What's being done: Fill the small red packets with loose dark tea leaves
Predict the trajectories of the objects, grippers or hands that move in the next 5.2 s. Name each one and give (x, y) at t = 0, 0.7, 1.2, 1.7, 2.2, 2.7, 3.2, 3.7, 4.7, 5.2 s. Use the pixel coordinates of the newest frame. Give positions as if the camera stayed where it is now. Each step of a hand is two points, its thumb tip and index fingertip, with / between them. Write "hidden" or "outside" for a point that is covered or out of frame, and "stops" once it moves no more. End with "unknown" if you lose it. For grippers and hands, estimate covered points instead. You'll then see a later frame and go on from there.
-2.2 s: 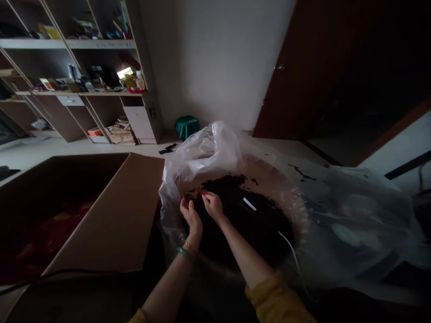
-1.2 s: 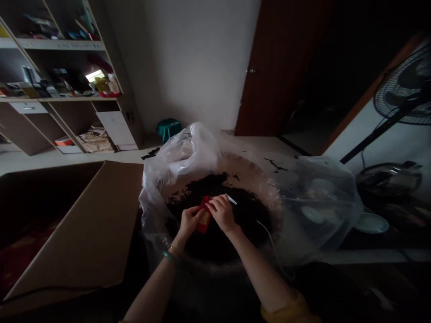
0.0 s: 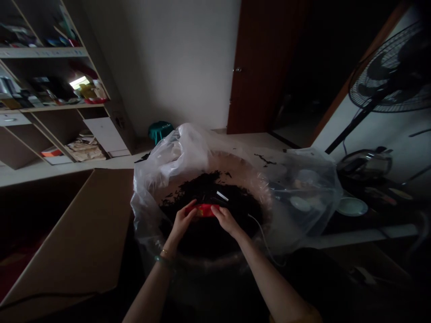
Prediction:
small red packet: (205, 211) (187, 207) (175, 206) (174, 206) (189, 210) (195, 216) (190, 221) (189, 207) (198, 210) (196, 209)
loose dark tea leaves: (211, 215) (211, 215) (211, 215) (211, 213) (208, 207) (209, 203) (208, 210) (208, 210) (211, 216) (211, 216)
left hand: (198, 209)/(196, 200) (188, 211)/(186, 201) (179, 206)/(171, 199) (178, 206)/(170, 200) (194, 215)/(191, 201) (193, 207)/(198, 205) (190, 208)/(195, 208) (190, 207)/(194, 206) (200, 215)/(196, 194) (199, 214)/(193, 203)
right hand: (211, 205)/(204, 210) (204, 211)/(197, 206) (182, 222)/(182, 202) (184, 222)/(182, 214) (209, 188)/(207, 192) (213, 180)/(207, 185) (200, 194)/(199, 189) (201, 208)/(195, 205) (201, 207)/(194, 202) (195, 208)/(187, 200)

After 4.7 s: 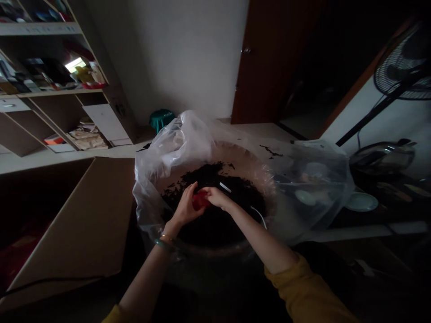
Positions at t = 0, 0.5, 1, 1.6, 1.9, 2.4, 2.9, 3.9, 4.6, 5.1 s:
small red packet: (200, 201) (198, 200) (191, 199) (199, 204) (193, 204) (190, 202) (190, 204) (200, 207) (201, 207) (202, 213)
left hand: (202, 205)/(198, 185) (202, 205)/(195, 194) (192, 201)/(190, 193) (207, 217)/(200, 206) (205, 211)/(198, 202) (199, 206)/(193, 204) (202, 208)/(192, 207) (205, 206)/(204, 207) (202, 199)/(203, 198) (201, 200)/(204, 197)
right hand: (204, 198)/(196, 193) (197, 199)/(189, 190) (189, 205)/(186, 185) (199, 194)/(189, 189) (195, 200)/(192, 186) (194, 203)/(193, 198) (195, 207)/(200, 207) (203, 203)/(202, 199) (204, 199)/(209, 195) (208, 214)/(209, 208)

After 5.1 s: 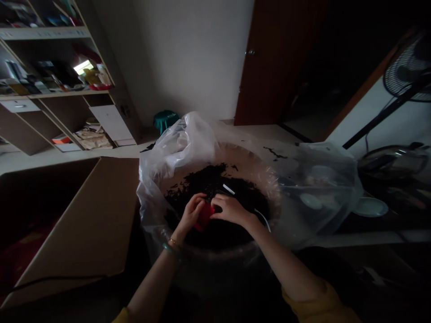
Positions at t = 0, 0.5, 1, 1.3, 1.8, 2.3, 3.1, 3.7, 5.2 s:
small red packet: (205, 214) (203, 222) (207, 213) (204, 202) (204, 205) (204, 202) (204, 212) (204, 218) (204, 211)
left hand: (204, 201)/(207, 199) (201, 218)/(203, 215) (202, 213)/(198, 214) (201, 200)/(196, 200) (199, 204)/(199, 199) (200, 197)/(199, 194) (206, 197)/(204, 199) (215, 211)/(212, 209) (214, 205)/(212, 202)
right hand: (211, 216)/(212, 210) (208, 225)/(210, 221) (209, 212)/(212, 209) (207, 200)/(208, 200) (207, 202)/(205, 202) (208, 198)/(207, 191) (207, 198)/(209, 196) (206, 200)/(207, 202) (226, 196)/(230, 191)

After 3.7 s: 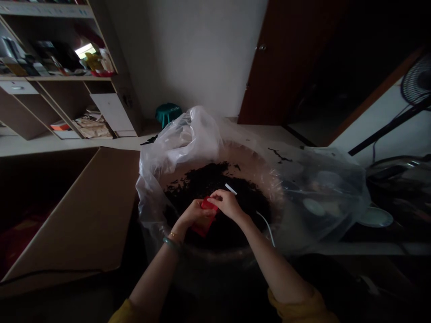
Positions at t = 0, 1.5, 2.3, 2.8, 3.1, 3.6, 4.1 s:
corded handheld heat sealer: (235, 194) (235, 191) (212, 196) (212, 197) (212, 197) (220, 192) (238, 191)
left hand: (217, 211)/(214, 209) (216, 204)/(213, 201) (218, 208)/(214, 208) (218, 208)/(214, 209) (218, 208)/(214, 209) (215, 203)/(212, 200) (209, 195)/(208, 203)
right hand: (208, 199)/(209, 200) (228, 195)/(232, 190) (212, 201)/(210, 199) (212, 201)/(210, 198) (212, 201)/(210, 198) (218, 195)/(217, 187) (215, 196)/(215, 196)

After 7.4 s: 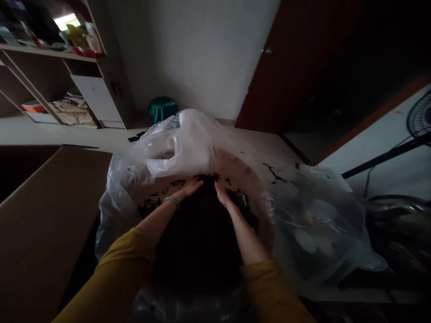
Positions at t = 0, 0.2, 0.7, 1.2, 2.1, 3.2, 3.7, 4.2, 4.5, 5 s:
loose dark tea leaves: (200, 226) (202, 227) (201, 235) (200, 235) (201, 232) (202, 228) (200, 224) (199, 225) (198, 231) (195, 231)
right hand: (215, 179)/(212, 180) (209, 187)/(204, 187) (236, 220)/(235, 211) (215, 209)/(216, 201) (222, 285)/(227, 231) (214, 255)/(232, 217) (210, 236)/(216, 205) (208, 228)/(220, 202) (213, 223)/(215, 203) (221, 237)/(221, 229)

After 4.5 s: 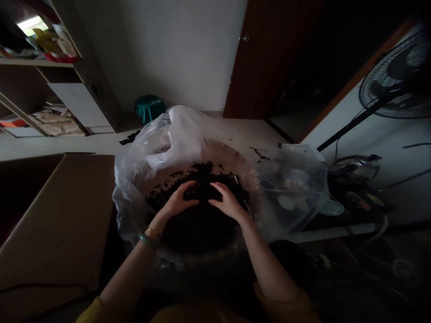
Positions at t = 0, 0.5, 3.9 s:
left hand: (197, 200)/(195, 183) (185, 207)/(188, 200) (235, 280)/(217, 217)
right hand: (210, 199)/(210, 184) (218, 209)/(218, 204) (271, 249)/(271, 232)

